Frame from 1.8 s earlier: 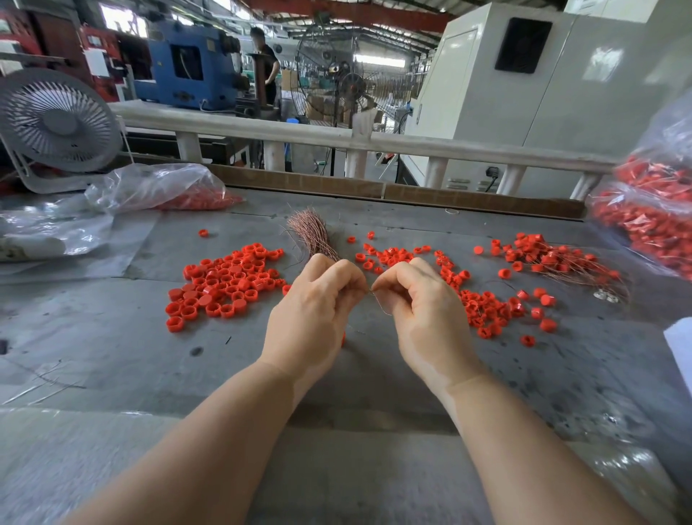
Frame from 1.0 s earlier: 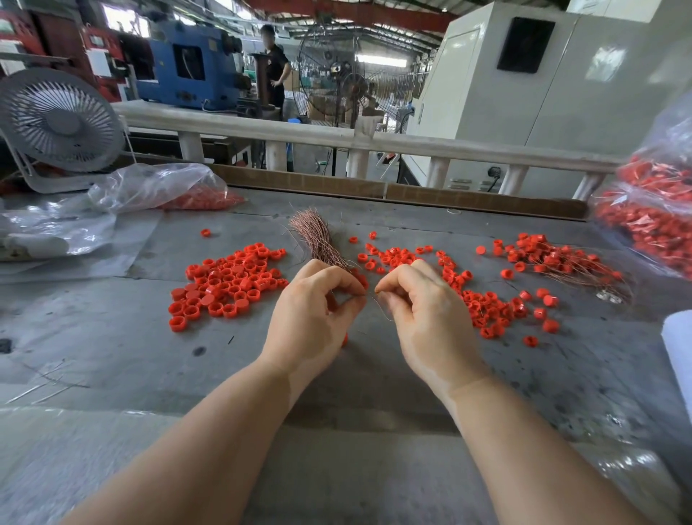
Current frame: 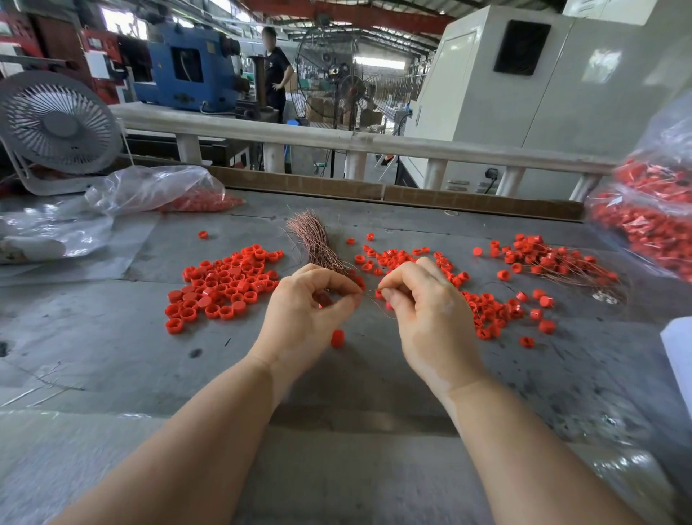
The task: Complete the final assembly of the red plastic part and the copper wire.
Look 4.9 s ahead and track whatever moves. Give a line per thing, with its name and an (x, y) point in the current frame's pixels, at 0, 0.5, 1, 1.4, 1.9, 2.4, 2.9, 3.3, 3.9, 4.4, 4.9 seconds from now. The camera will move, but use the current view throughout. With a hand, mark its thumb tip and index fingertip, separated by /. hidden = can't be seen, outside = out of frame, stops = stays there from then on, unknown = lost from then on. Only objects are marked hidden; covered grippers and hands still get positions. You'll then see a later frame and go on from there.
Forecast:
left hand: (358, 297)/(365, 295) (358, 294)/(361, 297) (363, 299)/(367, 295) (360, 298)/(365, 293) (357, 302)/(359, 300) (360, 298)/(358, 305) (360, 298)/(357, 304) (359, 296)/(352, 304) (361, 292)/(362, 294) (358, 296)/(360, 287) (353, 297)/(360, 293)
right hand: (387, 288)/(381, 290) (376, 292)/(373, 295) (376, 293)/(371, 295) (377, 294)/(372, 295) (373, 296)/(370, 300) (373, 296)/(370, 300) (373, 296)/(370, 300) (371, 298)/(366, 301) (376, 294)/(369, 296) (381, 294)/(375, 296) (381, 290)/(378, 295)

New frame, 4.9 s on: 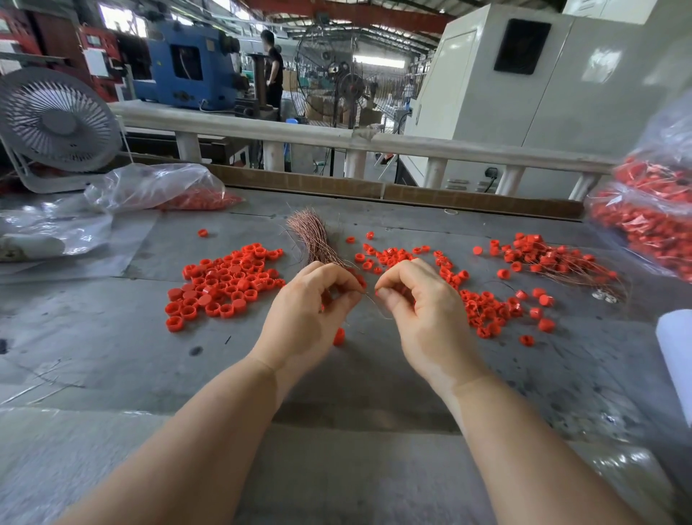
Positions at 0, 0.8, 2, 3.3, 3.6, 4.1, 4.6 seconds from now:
thin copper wire: (378, 308) (367, 298) (370, 313) hidden hidden hidden (380, 278)
red plastic cap: (338, 338) hidden (352, 317) (353, 301) (352, 299) (353, 298) (356, 285)
left hand: (354, 295)/(361, 291) (360, 307)/(359, 270) (361, 331)/(365, 285) (358, 308)/(362, 294) (359, 305)/(363, 292) (352, 301)/(360, 287) (353, 295)/(361, 278)
right hand: (381, 288)/(378, 293) (373, 300)/(354, 288) (356, 313)/(349, 308) (418, 271)/(426, 215) (416, 275)/(393, 260) (403, 284)/(386, 257) (390, 275)/(381, 270)

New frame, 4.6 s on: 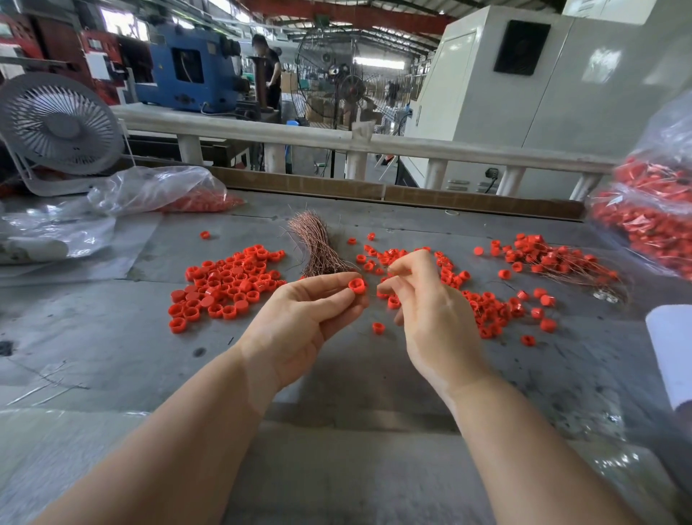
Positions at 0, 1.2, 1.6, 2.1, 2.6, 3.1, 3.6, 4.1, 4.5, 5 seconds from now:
thin copper wire: (381, 279) (371, 293) (360, 314) (359, 362) (360, 362) (363, 359) (367, 357) (372, 299) (377, 311) (388, 343)
left hand: (355, 296)/(363, 279) (364, 296)/(359, 280) (362, 295)/(369, 271) (367, 298)/(361, 280) (365, 295)/(366, 275) (364, 291)/(377, 273) (348, 289)/(361, 274) (351, 292)/(362, 274) (354, 298)/(370, 280) (355, 301)/(370, 284)
right hand: (391, 276)/(382, 271) (378, 284)/(369, 286) (378, 287)/(367, 288) (386, 280)/(379, 283) (387, 278)/(378, 276) (383, 281)/(370, 281) (380, 283)/(367, 284) (373, 288)/(371, 294) (370, 290)/(368, 300) (375, 293)/(374, 304)

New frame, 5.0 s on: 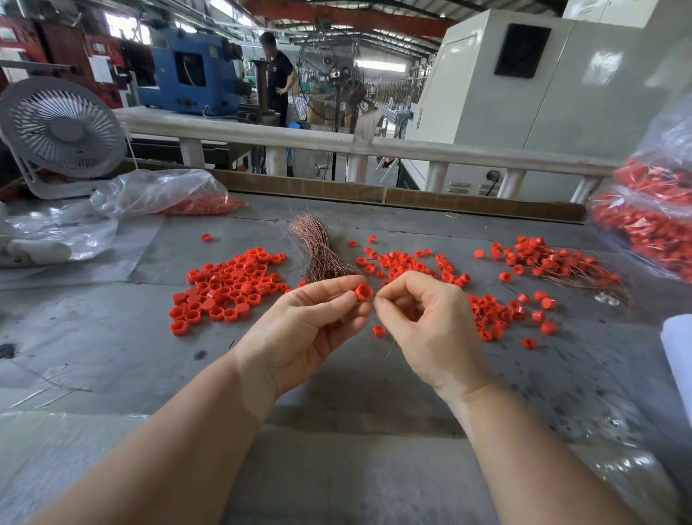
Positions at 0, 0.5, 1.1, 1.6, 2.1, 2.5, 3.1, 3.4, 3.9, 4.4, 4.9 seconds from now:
thin copper wire: (389, 346) (384, 341) (377, 301) (377, 300) (340, 379) (344, 373) (364, 323) (355, 327) (359, 321) (362, 331) (361, 333)
red plastic cap: (363, 292) (364, 291) (365, 285) (364, 287) (365, 285) (362, 280) (362, 284) (349, 277) (352, 281) (362, 285) (362, 285)
small red plastic insert: (379, 331) (379, 331) (379, 331) (379, 331) (379, 331) (379, 331) (379, 331) (379, 331) (378, 328) (372, 282) (367, 282)
left hand: (356, 304)/(371, 287) (355, 299)/(372, 285) (355, 301)/(372, 279) (354, 297)/(370, 280) (355, 295)/(369, 275) (353, 292)/(370, 268) (354, 291)/(370, 276) (343, 286)/(356, 271) (347, 289)/(360, 274) (357, 292)/(369, 280) (356, 290)/(367, 276)
right hand: (376, 296)/(375, 307) (375, 295)/(376, 307) (369, 291)/(375, 301) (370, 293)/(373, 300) (363, 293)/(366, 303) (367, 291)/(364, 289) (354, 305)/(360, 307) (381, 306)/(373, 305) (378, 321)/(373, 320) (375, 284)/(371, 280) (373, 285)/(371, 284)

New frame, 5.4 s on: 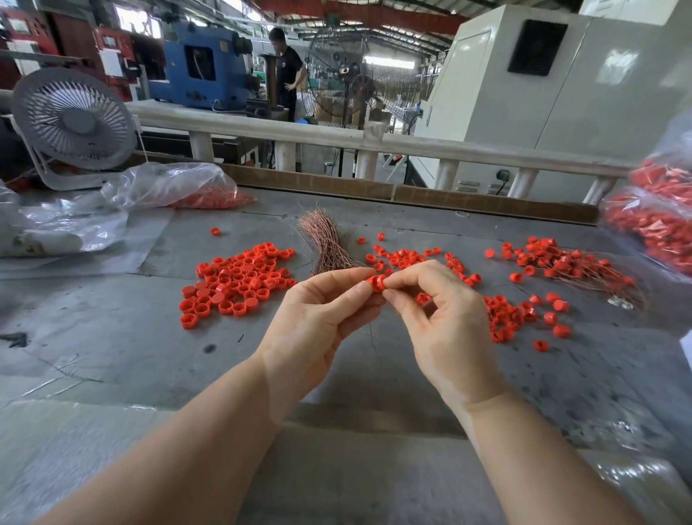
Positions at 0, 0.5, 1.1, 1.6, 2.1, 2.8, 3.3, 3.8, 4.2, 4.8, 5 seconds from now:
thin copper wire: (371, 333) (370, 334) (368, 334) (366, 337) (368, 336) (359, 344) (358, 346) (333, 359) (362, 366) (359, 328) (360, 315)
red plastic cap: (375, 284) (375, 283) (376, 285) (377, 286) (377, 285) (377, 288) (379, 291) (392, 292) (391, 299) (381, 295) (372, 290)
left hand: (369, 288)/(383, 275) (370, 290)/(384, 276) (373, 291)/(385, 277) (374, 292)/(386, 281) (379, 296)/(391, 278) (377, 295)/(384, 282) (376, 296)/(381, 286) (373, 290)/(396, 295) (378, 294)/(398, 304) (381, 300)/(384, 294) (371, 295)/(379, 283)
right hand: (385, 284)/(382, 285) (386, 284)/(384, 288) (386, 285)/(384, 289) (386, 287)/(383, 291) (388, 285)/(385, 289) (387, 287)/(384, 292) (376, 300)/(381, 293) (389, 291)/(393, 294) (385, 300)/(399, 308) (371, 301)/(387, 282) (373, 297)/(385, 285)

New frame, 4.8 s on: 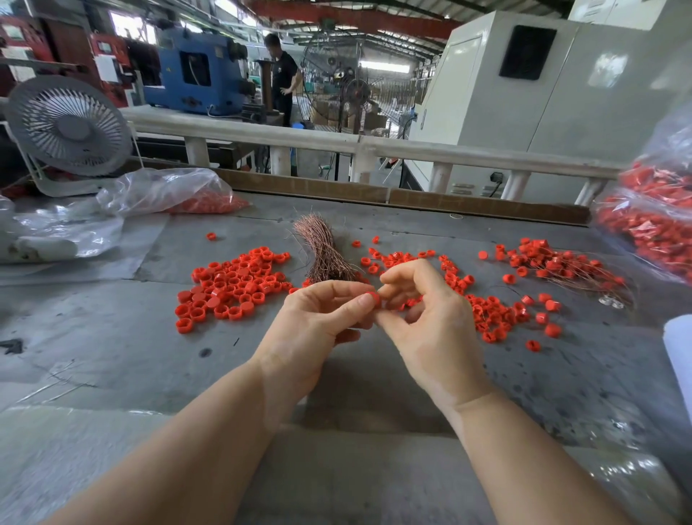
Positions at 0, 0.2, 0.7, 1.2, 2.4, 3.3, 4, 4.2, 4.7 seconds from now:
thin copper wire: (353, 330) (354, 317) hidden hidden hidden hidden (382, 278) (375, 298) (377, 305)
red plastic cap: (374, 298) (364, 293) (370, 294) (367, 302) (367, 285) (368, 283) (368, 290) (362, 289) (351, 277)
left hand: (374, 302)/(377, 297) (364, 297)/(371, 285) (369, 298)/(382, 288) (378, 307)/(387, 298) (380, 303)/(379, 277) (374, 299)/(378, 275) (378, 306)/(385, 280) (373, 297)/(380, 285) (353, 284)/(358, 276)
right hand: (364, 304)/(380, 284) (366, 299)/(378, 288) (378, 291)/(374, 292) (352, 303)/(353, 279) (379, 291)/(374, 282) (373, 289)/(373, 282) (382, 288)/(378, 284) (381, 292)/(373, 290) (387, 287)/(382, 293)

